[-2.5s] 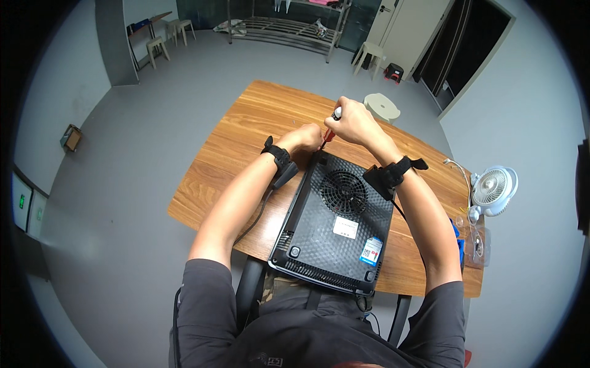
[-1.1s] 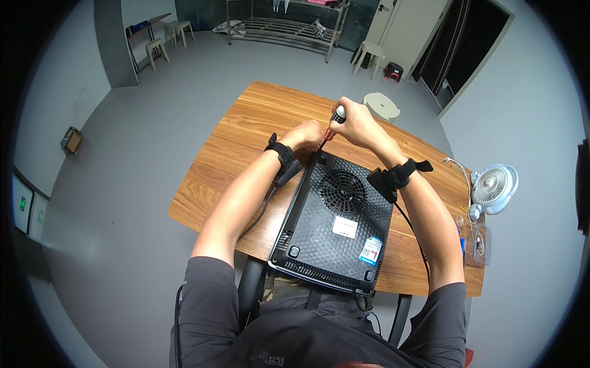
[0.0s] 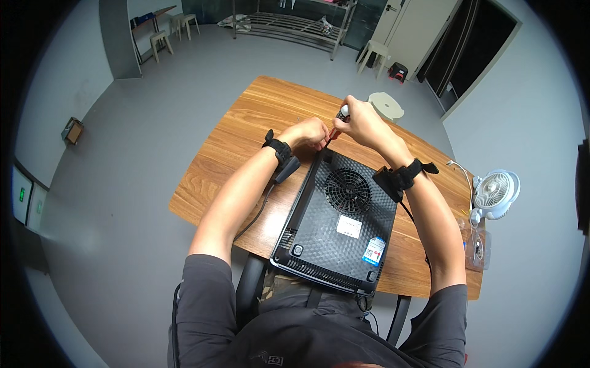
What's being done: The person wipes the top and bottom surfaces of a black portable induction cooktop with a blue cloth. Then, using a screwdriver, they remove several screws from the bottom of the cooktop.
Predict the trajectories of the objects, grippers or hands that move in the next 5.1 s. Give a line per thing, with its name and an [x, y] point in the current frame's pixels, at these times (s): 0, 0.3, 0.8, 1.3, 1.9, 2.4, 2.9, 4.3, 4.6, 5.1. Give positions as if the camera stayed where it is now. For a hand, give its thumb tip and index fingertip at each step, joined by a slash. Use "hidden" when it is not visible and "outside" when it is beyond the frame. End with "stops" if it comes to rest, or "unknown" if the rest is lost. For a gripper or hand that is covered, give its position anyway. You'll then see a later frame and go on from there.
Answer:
left hand: [322, 134]/[326, 142] [323, 135]/[326, 143] [326, 136]/[325, 144] [324, 135]/[325, 141] [320, 144]/[326, 146] [328, 145]/[327, 144] [334, 143]/[335, 135] [334, 147]/[335, 140] [340, 146]/[339, 135] [323, 138]/[330, 142]
right hand: [335, 119]/[345, 110] [329, 121]/[347, 115] [331, 121]/[348, 114] [324, 118]/[347, 116] [336, 126]/[345, 117] [332, 124]/[343, 118] [343, 131]/[344, 119] [346, 140]/[345, 120] [347, 141]/[347, 120] [354, 145]/[345, 126]

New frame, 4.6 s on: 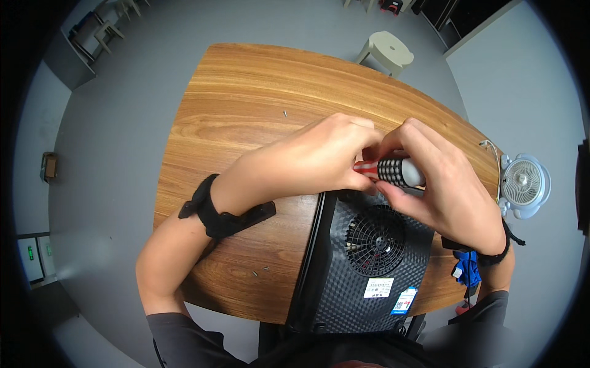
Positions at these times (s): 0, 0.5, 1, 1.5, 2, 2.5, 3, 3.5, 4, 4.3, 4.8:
screwdriver with stars-and-stripes handle: [382, 170] [375, 181] [372, 181] [371, 175] [373, 172] [377, 174] [378, 168] [378, 161] [378, 163] [378, 165] [377, 159]
left hand: [369, 183]/[366, 159] [333, 147]/[342, 146] [334, 147]/[339, 152] [336, 141]/[335, 153] [338, 142]/[341, 154] [339, 139]/[338, 153] [337, 139]/[337, 153] [333, 139]/[338, 153] [330, 146]/[328, 162] [333, 147]/[334, 165] [332, 151]/[328, 166]
right hand: [387, 192]/[389, 155] [399, 201]/[386, 171] [392, 200]/[383, 170] [365, 191]/[382, 163] [374, 182]/[390, 159] [375, 190]/[394, 163] [373, 183]/[393, 155] [374, 171]/[394, 148] [374, 173]/[395, 153] [372, 173]/[399, 155] [361, 169]/[396, 146]

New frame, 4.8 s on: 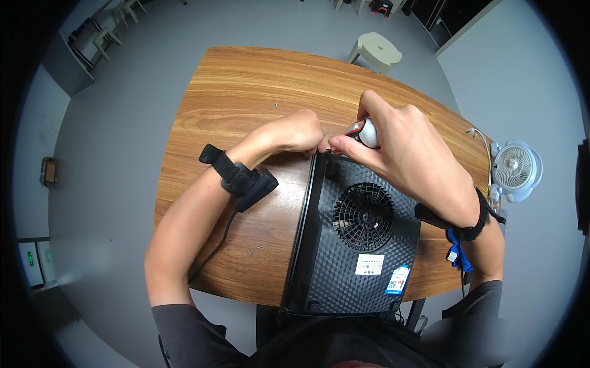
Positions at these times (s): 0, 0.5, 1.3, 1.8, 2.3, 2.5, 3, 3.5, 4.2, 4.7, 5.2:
screwdriver with stars-and-stripes handle: [354, 134] [351, 140] [355, 142] [350, 152] [350, 154] [350, 153] [346, 150] stops
right hand: [340, 143]/[371, 123] [335, 151]/[368, 129] [362, 155]/[369, 132] [364, 165]/[358, 146] [366, 166]/[361, 150] [365, 166]/[360, 148] [347, 158]/[354, 139] [342, 155]/[346, 135] [356, 158]/[355, 138] [352, 155]/[357, 133] [351, 158]/[350, 134]

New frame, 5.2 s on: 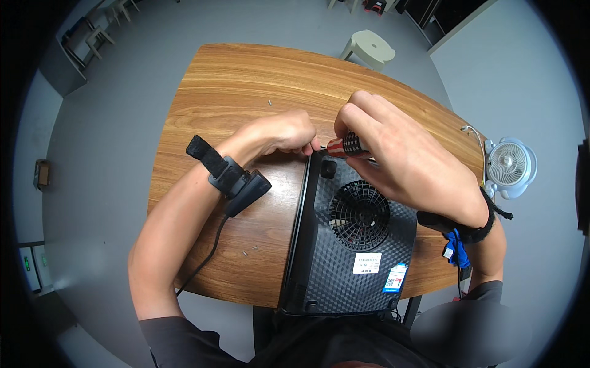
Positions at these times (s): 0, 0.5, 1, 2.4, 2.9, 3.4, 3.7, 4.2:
right hand: [349, 156]/[348, 132] [354, 141]/[359, 120] [347, 158]/[348, 140] [357, 161]/[356, 142] [355, 161]/[357, 141] [353, 155]/[356, 131] [355, 155]/[357, 128] [348, 162]/[354, 134]

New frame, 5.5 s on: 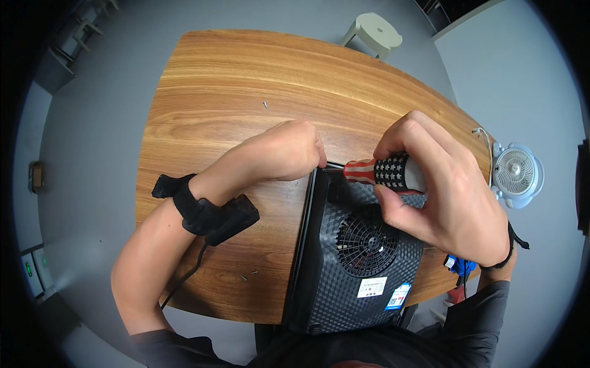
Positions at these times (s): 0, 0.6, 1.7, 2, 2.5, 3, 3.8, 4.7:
screwdriver with stars-and-stripes handle: [376, 172] [365, 172] [377, 168] [375, 181] [373, 183] [373, 186] [370, 190] [363, 184]
left hand: [307, 155]/[317, 163] [335, 156]/[355, 156] [369, 180]/[366, 155] [354, 191]/[354, 165] [354, 192]/[359, 165] [316, 148]/[328, 153] [317, 156]/[323, 171] [305, 160]/[303, 164]
right hand: [389, 194]/[390, 160] [363, 189]/[386, 160] [367, 195]/[390, 156] [377, 207]/[383, 162] [370, 204]/[380, 164] [391, 208]/[382, 179] [389, 208]/[384, 182] [372, 207]/[381, 171]

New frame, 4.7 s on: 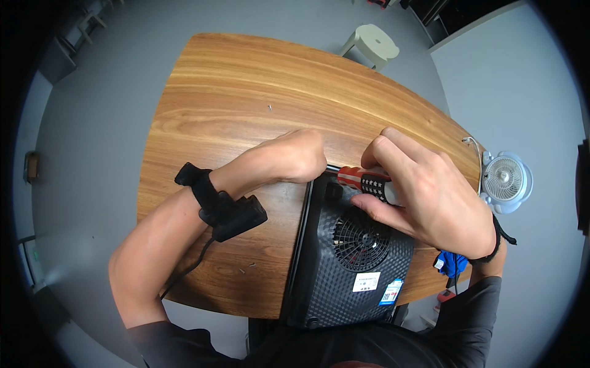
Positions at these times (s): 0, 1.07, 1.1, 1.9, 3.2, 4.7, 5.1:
screwdriver with stars-and-stripes handle: [361, 180] [360, 178] [360, 178] [370, 171] [365, 173] [374, 158] [367, 163]
right hand: [369, 201]/[378, 169] [369, 190]/[373, 167] [369, 191]/[372, 167] [369, 181]/[376, 147] [362, 192]/[372, 157] [368, 172]/[380, 149] [375, 175]/[373, 159]

